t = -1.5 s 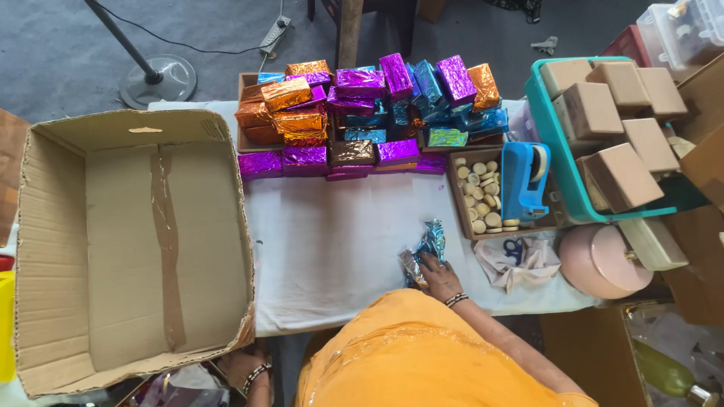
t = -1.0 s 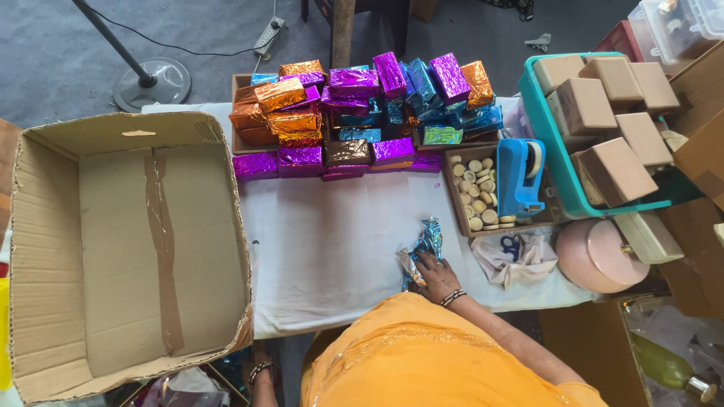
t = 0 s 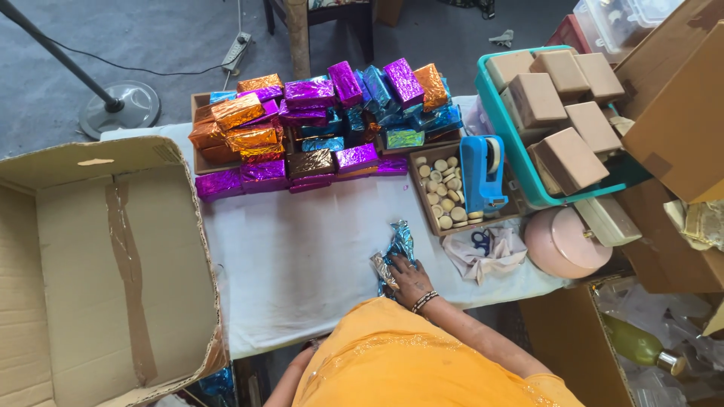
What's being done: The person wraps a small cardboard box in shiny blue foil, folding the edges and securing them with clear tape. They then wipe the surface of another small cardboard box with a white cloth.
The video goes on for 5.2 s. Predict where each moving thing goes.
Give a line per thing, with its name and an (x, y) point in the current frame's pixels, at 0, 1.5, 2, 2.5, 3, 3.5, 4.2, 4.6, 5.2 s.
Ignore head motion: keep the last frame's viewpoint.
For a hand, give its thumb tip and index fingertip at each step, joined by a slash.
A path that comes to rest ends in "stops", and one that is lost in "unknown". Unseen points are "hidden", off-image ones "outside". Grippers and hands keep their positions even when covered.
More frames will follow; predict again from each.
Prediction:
blue and silver foil sheet: (394, 254) (392, 223) (398, 228) (389, 233) (381, 240) (378, 236) (379, 239) (381, 231) (373, 233)
small flat beige cardboard box: (608, 219) (608, 219) (608, 219) (608, 219) (608, 219) (608, 219) (595, 211) (610, 236) (381, 239)
left hand: (344, 342)/(348, 336) (337, 256)/(343, 253) (360, 260)/(355, 239) (359, 267)/(354, 245) (334, 246)/(328, 231) (370, 293)/(371, 265) (351, 298)/(368, 265) (347, 265)/(347, 259) (327, 275)/(332, 254)
right hand: (388, 289)/(389, 265) (414, 226)/(412, 223) (432, 226)/(434, 222) (384, 257)/(380, 239) (383, 285)/(373, 249) (419, 239)/(419, 233) (621, 218)/(610, 225) (631, 261)/(615, 256) (403, 234)/(406, 226)

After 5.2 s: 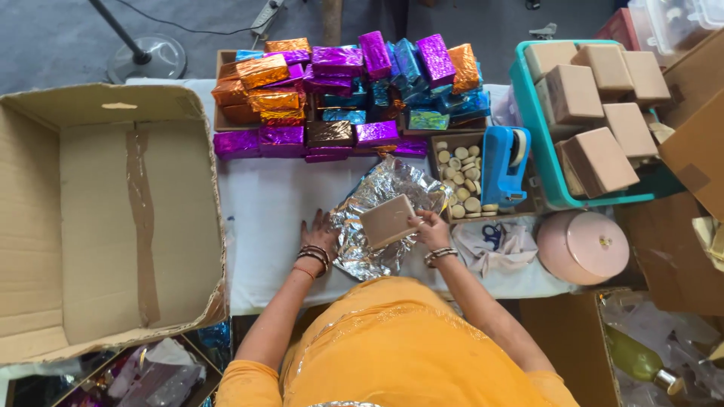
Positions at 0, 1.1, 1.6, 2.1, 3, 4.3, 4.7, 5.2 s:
blue and silver foil sheet: (382, 215) (376, 216) (377, 220) (375, 216) (370, 223) (365, 226) (365, 231) (368, 231)
small flat beige cardboard box: (389, 222) (379, 220) (375, 225) (371, 224) (364, 229) (376, 225) (374, 228) (371, 232)
left hand: (331, 250)/(339, 230) (354, 283)/(357, 248) (346, 276)/(349, 245) (376, 272)/(370, 258) (317, 234)/(299, 222) (371, 245)/(371, 224) (371, 247)/(372, 226) (373, 241)/(369, 227)
right hand: (412, 219)/(416, 212) (372, 244)/(371, 232) (392, 239)/(377, 207) (384, 242)/(377, 209) (374, 249)/(368, 216) (371, 202)/(363, 179) (375, 197)/(374, 195) (379, 233)/(376, 220)

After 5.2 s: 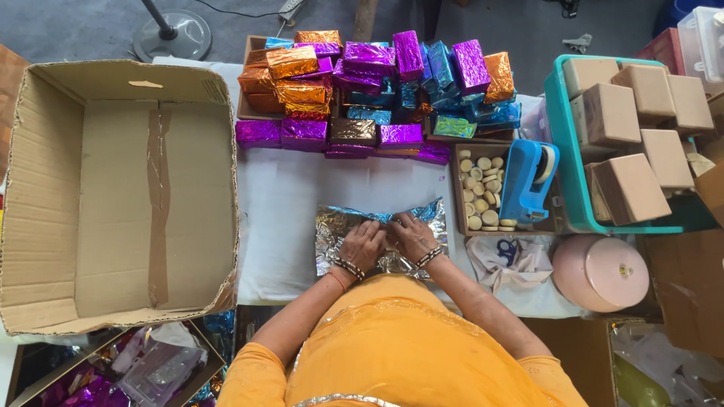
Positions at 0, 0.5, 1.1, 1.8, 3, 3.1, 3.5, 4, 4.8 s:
blue and silver foil sheet: (381, 234) (381, 235) (380, 238) (381, 239) (383, 237) (382, 237) (385, 228) (385, 228) (397, 218)
small flat beige cardboard box: (386, 237) (383, 236) (388, 236) (392, 235) (393, 238) (392, 237) (396, 230) (392, 232) (393, 223)
left hand: (385, 245)/(383, 231) (375, 244)/(372, 226) (390, 248)/(386, 219) (385, 249)/(384, 225) (383, 243)/(387, 238) (383, 240)/(387, 237) (388, 250)/(389, 233) (385, 244)/(383, 235) (387, 206)/(379, 185)
right hand: (392, 238)/(391, 224) (392, 247)/(388, 222) (393, 246)/(391, 222) (403, 275)/(400, 265) (397, 268)/(402, 255) (405, 258)/(406, 253) (413, 235)/(418, 234) (397, 246)/(391, 230) (403, 250)/(392, 231)

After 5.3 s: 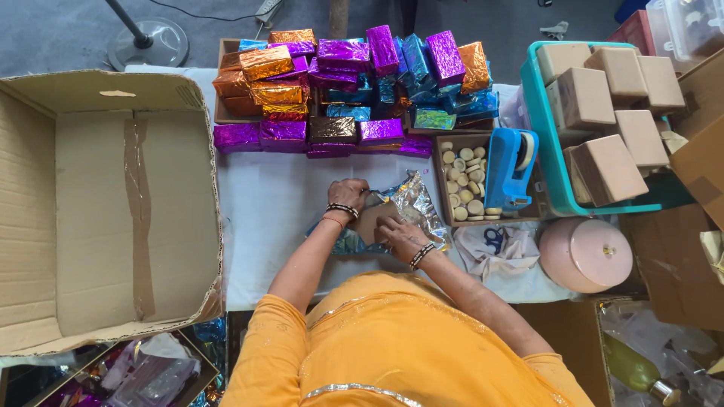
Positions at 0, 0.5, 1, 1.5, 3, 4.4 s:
blue and silver foil sheet: (382, 217) (376, 212) (370, 214) (379, 216) (368, 226) (369, 234)
left hand: (369, 192)/(367, 190) (375, 179)/(378, 162) (383, 229)/(378, 223) (379, 262)/(377, 261) (376, 243)/(368, 226) (375, 239)/(368, 210)
right hand: (391, 247)/(379, 229) (388, 248)/(380, 229) (389, 239)/(381, 228) (390, 240)/(373, 223) (382, 220)/(379, 214) (382, 224)/(377, 216)

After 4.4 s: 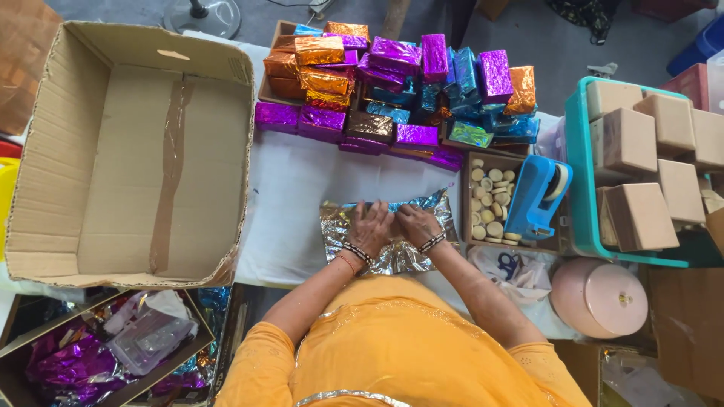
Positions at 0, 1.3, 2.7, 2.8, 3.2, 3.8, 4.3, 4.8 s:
blue and silver foil sheet: (388, 232) (390, 228) (392, 221) (393, 220) (391, 215) (388, 214) (385, 216) (384, 219)
left hand: (393, 238)/(392, 208) (391, 234)/(389, 209) (402, 242)/(388, 206) (398, 248)/(388, 208) (385, 222)/(388, 214) (382, 217)/(388, 212) (386, 235)/(389, 216) (309, 209)/(316, 205)
right hand: (402, 225)/(399, 215) (403, 236)/(398, 219) (406, 240)/(402, 233) (409, 230)/(402, 226) (414, 222)/(417, 216) (424, 202)/(426, 197) (398, 229)/(392, 201) (398, 231)/(393, 201)

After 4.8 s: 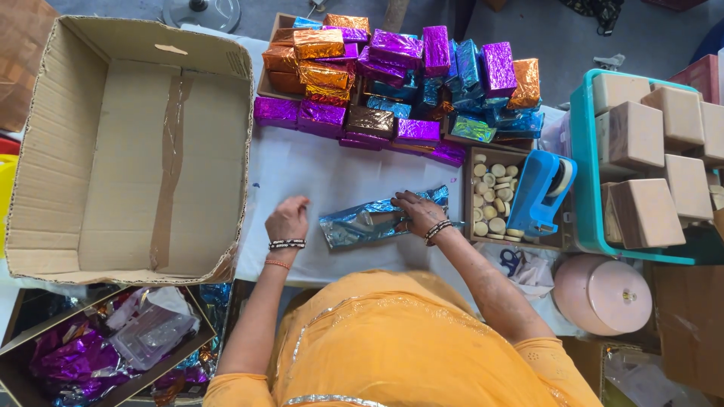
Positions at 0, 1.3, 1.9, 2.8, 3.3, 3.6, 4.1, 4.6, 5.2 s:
small flat beige cardboard box: (382, 218) hidden hidden hidden (398, 222) stops
piece of clear tape: hidden hidden hidden hidden hidden hidden (544, 212) (539, 232) (533, 240)
left hand: (307, 208)/(314, 204) (386, 218)/(384, 215) (386, 227)/(391, 215) (387, 224)/(391, 216) (387, 222)/(389, 218) (387, 220)/(388, 217) (386, 222)/(388, 218) (386, 221)/(388, 217) (385, 221)/(389, 208)
right hand: (397, 230)/(392, 200) (393, 232)/(398, 204) (396, 232)/(399, 212) (396, 226)/(400, 212) (432, 217)/(434, 212) (552, 217)/(561, 212) (547, 212)/(547, 216) (542, 231)/(539, 236) (534, 240)/(533, 244)

